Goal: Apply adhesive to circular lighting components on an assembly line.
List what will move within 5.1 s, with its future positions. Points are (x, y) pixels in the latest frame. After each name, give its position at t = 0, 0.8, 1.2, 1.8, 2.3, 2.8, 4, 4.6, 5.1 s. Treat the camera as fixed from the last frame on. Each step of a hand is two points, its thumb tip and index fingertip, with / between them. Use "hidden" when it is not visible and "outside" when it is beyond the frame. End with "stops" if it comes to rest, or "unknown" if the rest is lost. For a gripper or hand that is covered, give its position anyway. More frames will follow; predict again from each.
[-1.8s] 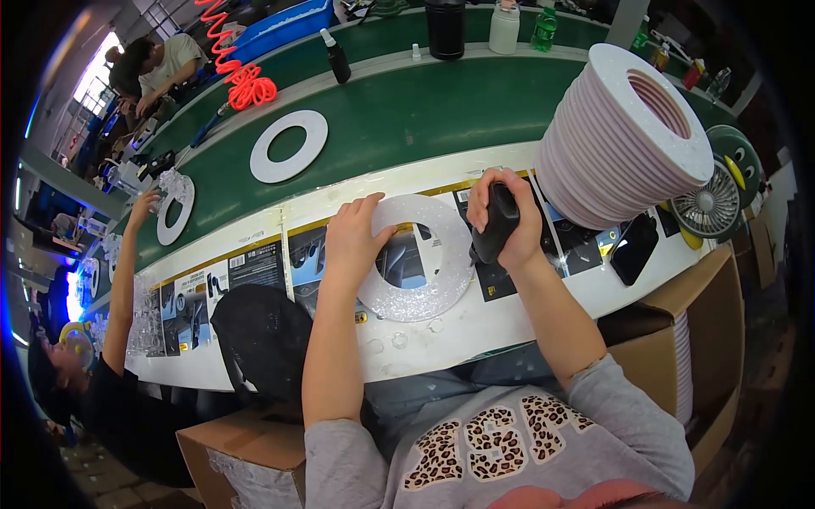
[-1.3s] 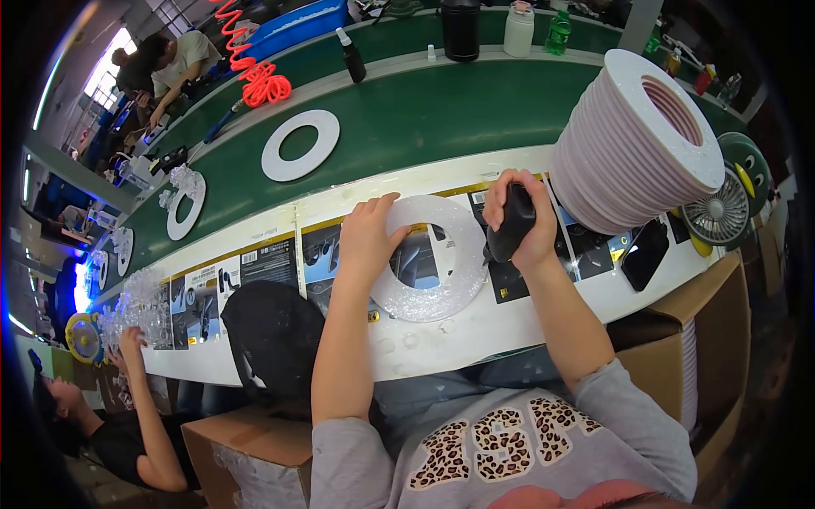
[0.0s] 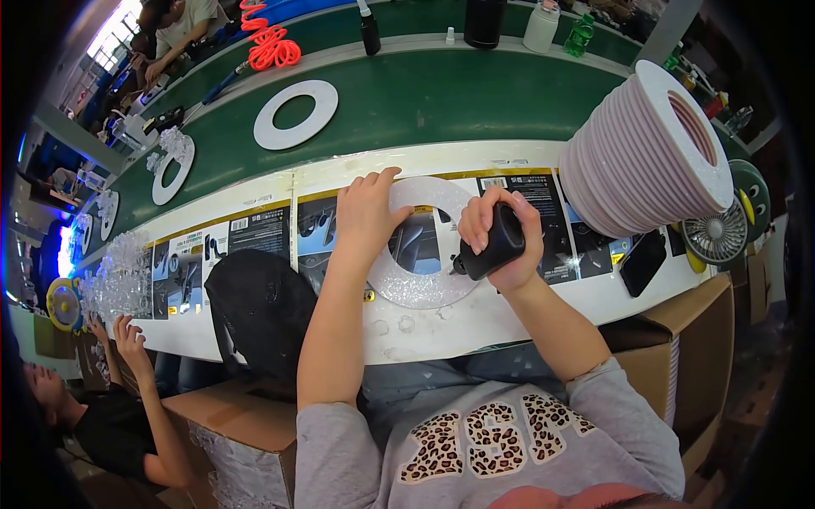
black glue bottle: (493, 244) (479, 253) (479, 254) (481, 271) (476, 275) (482, 268) (487, 264) (522, 205) (526, 200)
white plastic ring: (424, 241) (424, 241) (424, 241) (425, 240) (427, 240) (426, 240) (423, 241) (424, 244) (408, 225)
left hand: (407, 211)/(396, 172) (408, 211)/(396, 174) (408, 210)/(397, 174) (409, 210)/(398, 173) (409, 210)/(398, 173) (409, 210)/(397, 173) (407, 210)/(397, 174) (403, 214)/(390, 177) (376, 214)/(350, 193)
right hand: (518, 193)/(493, 226) (512, 200)/(485, 237) (509, 200)/(482, 237) (506, 214)/(484, 257) (494, 224)/(475, 266) (506, 214)/(484, 257) (501, 210)/(480, 251) (545, 162)/(537, 175) (551, 164)/(543, 174)

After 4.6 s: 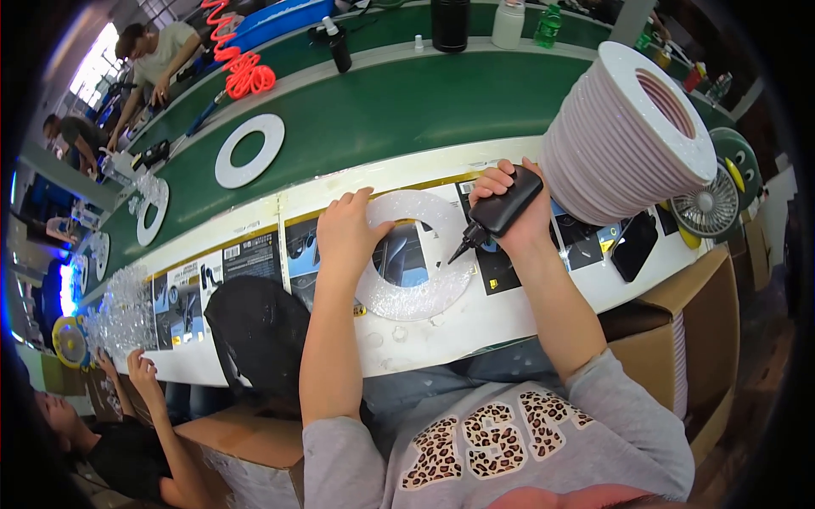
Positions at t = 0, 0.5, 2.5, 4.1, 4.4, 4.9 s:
black glue bottle: (503, 205) (507, 199) hidden hidden (477, 238) (474, 256)
white plastic ring: (411, 253) (395, 237) hidden (428, 241) stops
left hand: (389, 227)/(372, 192) (362, 229)/(336, 210) unknown

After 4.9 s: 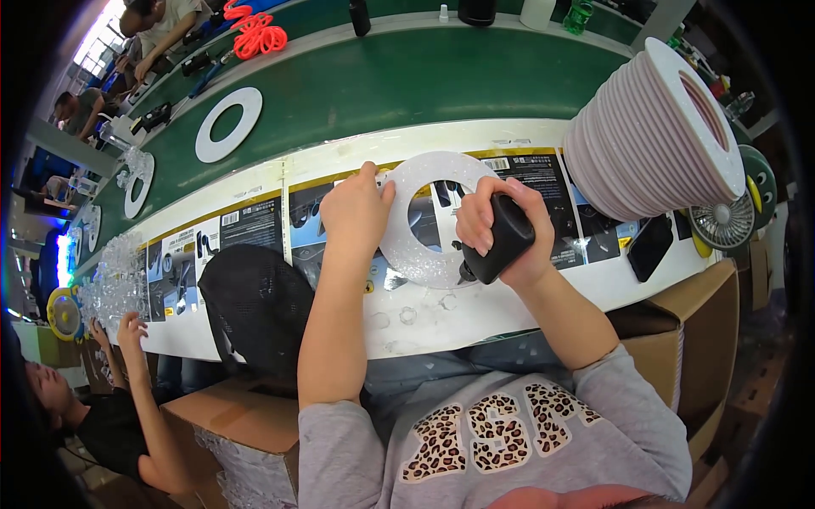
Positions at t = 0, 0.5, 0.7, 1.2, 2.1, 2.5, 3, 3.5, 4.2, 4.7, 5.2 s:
black glue bottle: (499, 241) (495, 242) (496, 240) (534, 232) (544, 239) (547, 233) (550, 226) (533, 187) (523, 161) (516, 162) (506, 163)
white plastic ring: (443, 218) (443, 217) (444, 217) (444, 217) (443, 219) (443, 218) (441, 218) (448, 217) (446, 222) (393, 86) (401, 68)
left hand: (390, 186)/(372, 176) (390, 186)/(372, 176) (390, 186)/(372, 176) (390, 187)/(371, 178) (387, 186)/(371, 177) (387, 186)/(370, 177) (386, 187)/(369, 177) (374, 172)/(359, 166) (411, 280)/(431, 252) (382, 152)/(389, 114) (394, 151)/(396, 129)
right hand: (515, 177)/(496, 224) (509, 180)/(491, 226) (508, 178)/(490, 225) (567, 166)/(544, 206) (577, 187)/(553, 219) unknown

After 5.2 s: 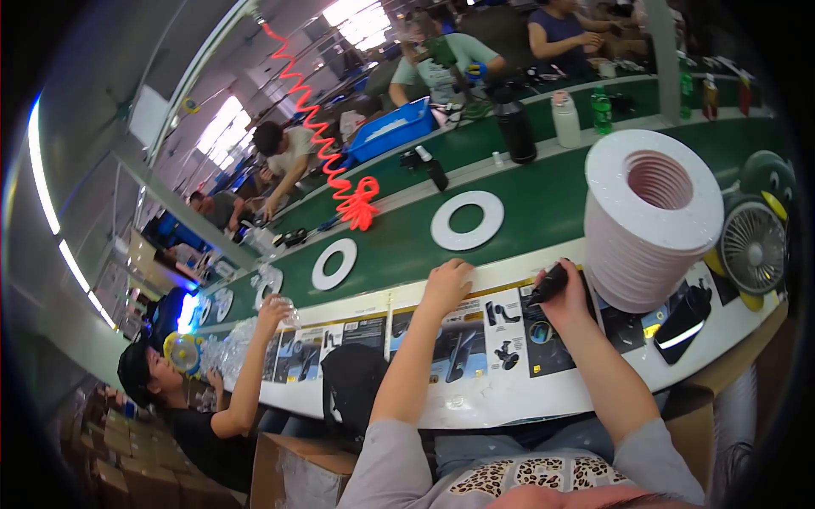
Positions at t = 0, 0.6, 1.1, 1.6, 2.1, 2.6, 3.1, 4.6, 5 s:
black glue bottle: (549, 285) (544, 285) (545, 280) (539, 277) (538, 278) (535, 274) (528, 263) (522, 268) (531, 270)
white plastic ring: (656, 183) (656, 183) (656, 183) (656, 183) (656, 183) (656, 183) (656, 183) (630, 138) (378, 239)
left hand: (469, 285)/(470, 268) (556, 228)/(558, 182) (650, 271)/(681, 200) (680, 367)/(711, 358) (691, 332)/(704, 303) (691, 331)/(703, 301) (687, 330)/(725, 297) (596, 237)/(646, 163) (414, 311)/(379, 259)
right hand: (562, 257)/(556, 264) (558, 257)/(552, 261) (551, 259)/(549, 255) (561, 249)/(555, 255) (552, 254)/(546, 260) (555, 250)/(545, 255) (560, 251)/(550, 248) (549, 251)/(534, 250) (554, 254)/(543, 255)

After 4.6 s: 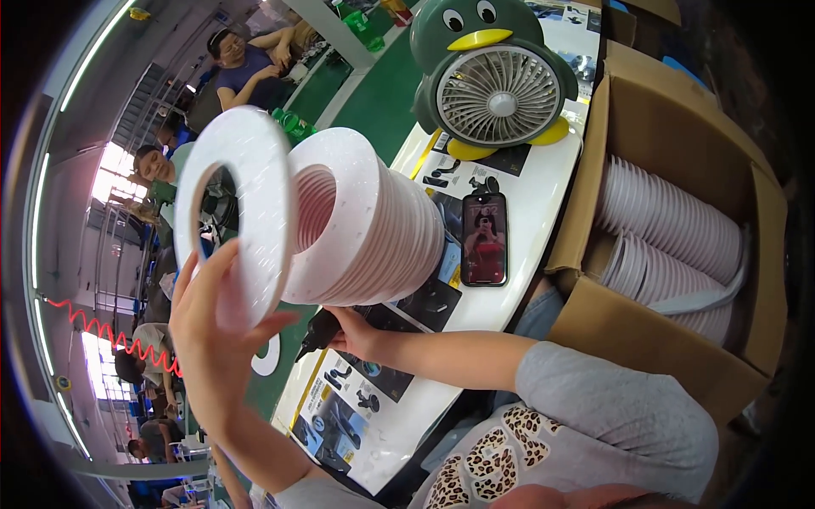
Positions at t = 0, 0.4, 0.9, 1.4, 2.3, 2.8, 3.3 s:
black glue bottle: (318, 331) (329, 323) (336, 316) (338, 322) (332, 343) (342, 345) (338, 358)
white plastic ring: (229, 216) (210, 422) (327, 410) (356, 401) (387, 395) stops
left hand: (275, 324)/(233, 245) (273, 441)/(222, 433) (382, 429)/(345, 415) (390, 425)/(360, 407) (363, 385)/(340, 371) stops
right hand: (322, 301)/(317, 307) (331, 296)/(327, 302) (332, 289)/(330, 301) (326, 297)/(331, 300) (310, 318)/(305, 308) (321, 305)/(323, 330) (316, 325)/(325, 344)

